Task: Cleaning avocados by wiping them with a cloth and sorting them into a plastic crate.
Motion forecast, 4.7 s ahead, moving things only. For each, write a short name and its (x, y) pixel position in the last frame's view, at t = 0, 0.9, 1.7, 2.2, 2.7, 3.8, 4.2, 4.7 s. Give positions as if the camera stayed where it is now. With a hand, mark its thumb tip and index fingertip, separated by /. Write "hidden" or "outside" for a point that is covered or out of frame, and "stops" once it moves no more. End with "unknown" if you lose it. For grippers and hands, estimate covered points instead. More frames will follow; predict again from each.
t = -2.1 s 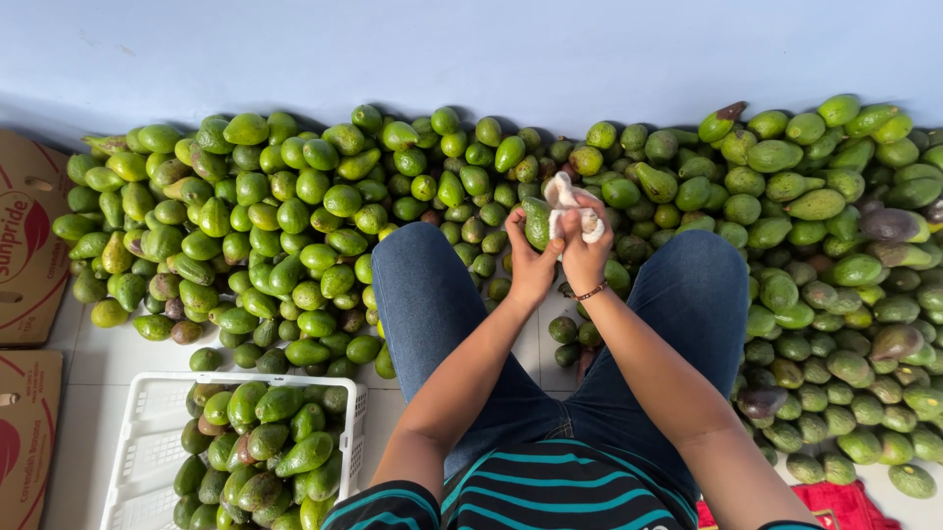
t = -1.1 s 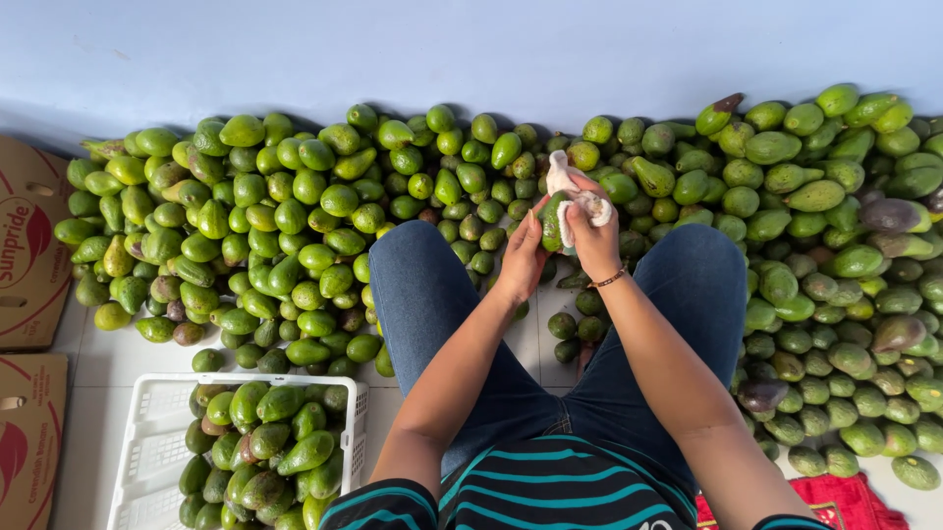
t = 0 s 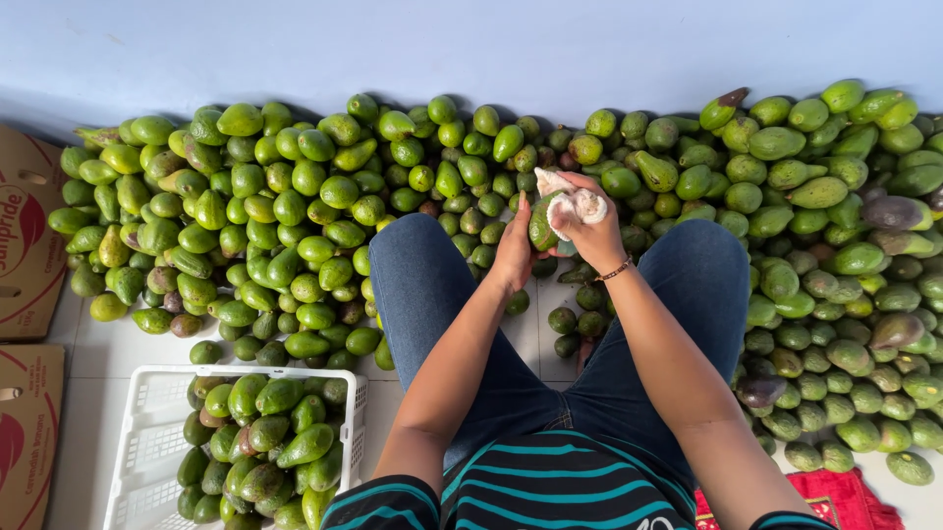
green avocado: (544, 224) (543, 226) (544, 202) (547, 214) (530, 204) (528, 214) (540, 228) (529, 225)
white wiping cloth: (570, 203) (565, 203) (565, 199) (579, 205) (557, 201) (550, 202) (574, 205) (550, 210)
left hand: (525, 197)/(553, 217) (527, 201)/(543, 206) (521, 202)/(534, 186) (549, 217)/(550, 198) (519, 210)/(523, 191) (503, 205)/(524, 189) (521, 204)/(531, 196) (520, 201)/(526, 187)
right hand: (542, 220)/(560, 179) (545, 207)/(555, 175) (547, 208)/(560, 166) (575, 188)/(570, 188) (527, 216)/(541, 185) (537, 218)/(540, 205) (563, 196)/(564, 191) (531, 235)/(538, 207)

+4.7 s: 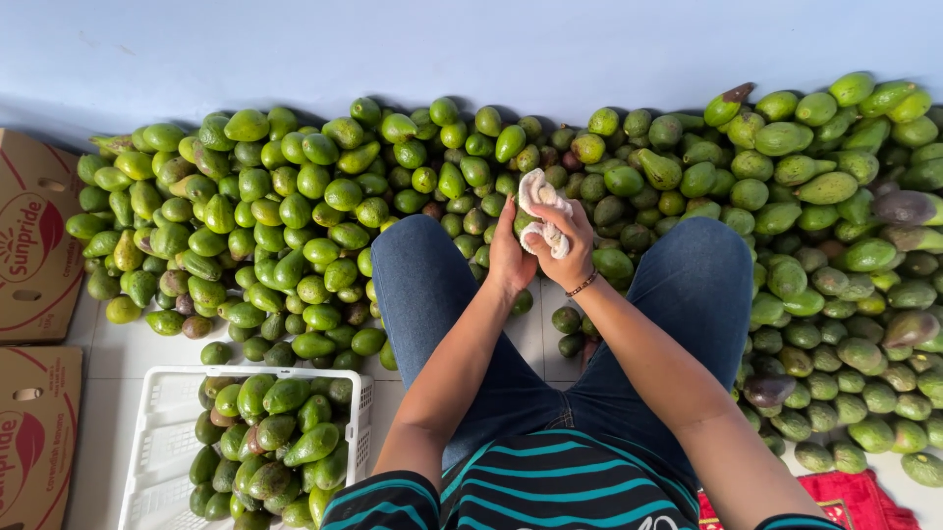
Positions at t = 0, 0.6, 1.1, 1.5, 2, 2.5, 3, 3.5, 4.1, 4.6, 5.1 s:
green avocado: (526, 225) (543, 230) (550, 243) (541, 234) (503, 224) (510, 221) (528, 230) (530, 220) (519, 223) (535, 233) (528, 231)
white wiping cloth: (544, 211) (573, 199) (565, 206) (593, 193) (594, 188) (543, 210) (553, 220) (576, 213) (535, 213) (552, 209) (554, 208)
left hand: (517, 201)/(523, 187) (527, 203)/(540, 197) (532, 208)/(550, 213) (523, 202)/(546, 206) (488, 204)/(497, 191) (513, 212)/(517, 192) (515, 214)/(526, 200) (504, 203)/(529, 191) (503, 200)/(538, 192) (517, 206)/(532, 199) (513, 205)/(516, 192)
right hand: (525, 235)/(532, 207) (549, 208)/(562, 182) (556, 195)/(560, 200) (603, 167)/(602, 173) (614, 168)/(605, 165) (526, 239)/(548, 181) (527, 232)/(543, 213) (572, 198)/(579, 198) (511, 250)/(522, 203) (540, 209)/(552, 202) (532, 224)/(546, 195)

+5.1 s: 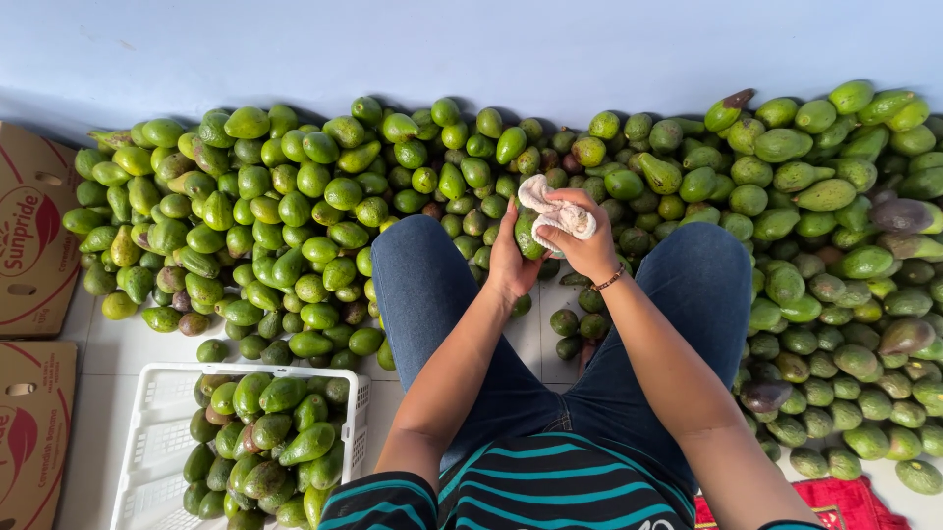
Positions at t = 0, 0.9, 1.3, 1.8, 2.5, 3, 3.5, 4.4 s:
green avocado: (529, 234) (530, 199) hidden hidden (537, 224) stops
white wiping cloth: (556, 212) (553, 185) (538, 197) (544, 215) (540, 220) (542, 218) (551, 216) (551, 212)
left hand: (515, 208)/(518, 195) (535, 179)/(532, 176) (515, 178)/(516, 175) (524, 189)/(529, 186) (527, 193)/(533, 187) (517, 194)/(531, 194) (514, 194)/(533, 202) (515, 195)/(527, 196)
right hand: (533, 227)/(548, 199) (535, 198)/(548, 177) (526, 212)/(535, 191) (539, 215)/(541, 205) (534, 223)/(534, 212) (532, 222)/(537, 211) (540, 210)/(549, 205) (538, 206)/(547, 201)

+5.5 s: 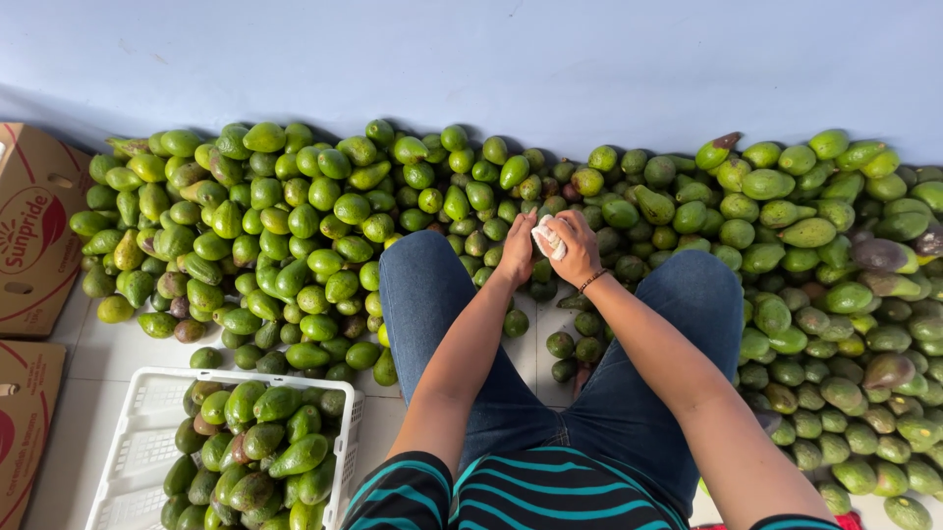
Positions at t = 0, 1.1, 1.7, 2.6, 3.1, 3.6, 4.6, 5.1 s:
left hand: (532, 216)/(534, 227) (539, 208)/(537, 215) (534, 216)/(539, 216) (520, 212)/(527, 209) (526, 210)/(544, 219) (534, 212)/(539, 216) (531, 209)/(539, 211) (521, 206)/(533, 207)
right hand: (541, 232)/(548, 228) (545, 224)/(553, 221) (536, 238)/(542, 232) (534, 236)/(540, 229) (553, 217)/(564, 215) (534, 235)/(540, 227) (535, 234)/(544, 230) (554, 218)/(563, 215)

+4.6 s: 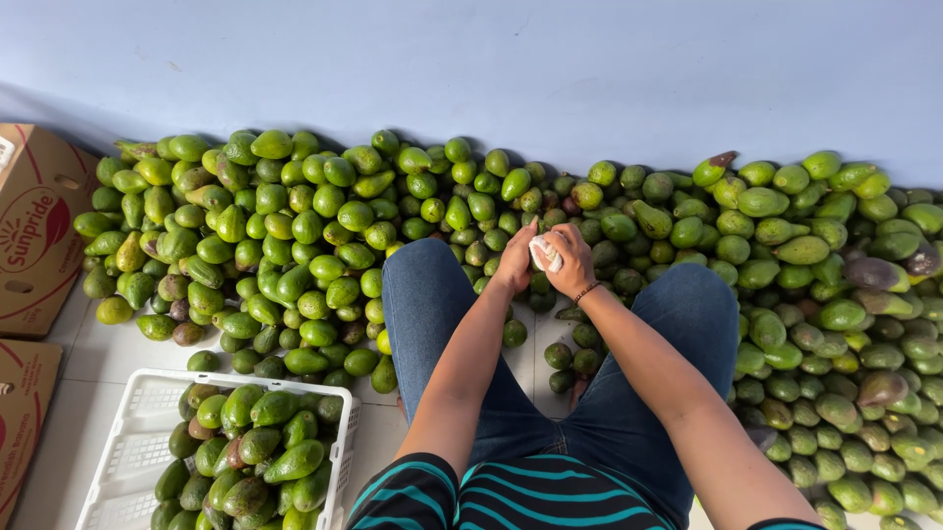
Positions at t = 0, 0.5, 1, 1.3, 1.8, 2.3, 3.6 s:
green avocado: (538, 247) (538, 243) (541, 254) (541, 253) (541, 251) (559, 260) (538, 246)
white wiping cloth: (544, 253) (561, 241) (554, 248) (558, 239) (555, 246) (579, 225) (553, 243)
left hand: (533, 222)/(540, 224) (522, 218)/(534, 220) (540, 225)/(547, 231) (537, 225)/(541, 233) (534, 218)/(544, 224) (563, 228)/(570, 239) (529, 221)/(522, 243)
right hand: (536, 246)/(545, 242) (555, 230)/(564, 227) (545, 241)/(552, 237) (552, 230)/(560, 226) (545, 236)/(554, 235) (570, 217)/(573, 221) (546, 237)/(552, 233)

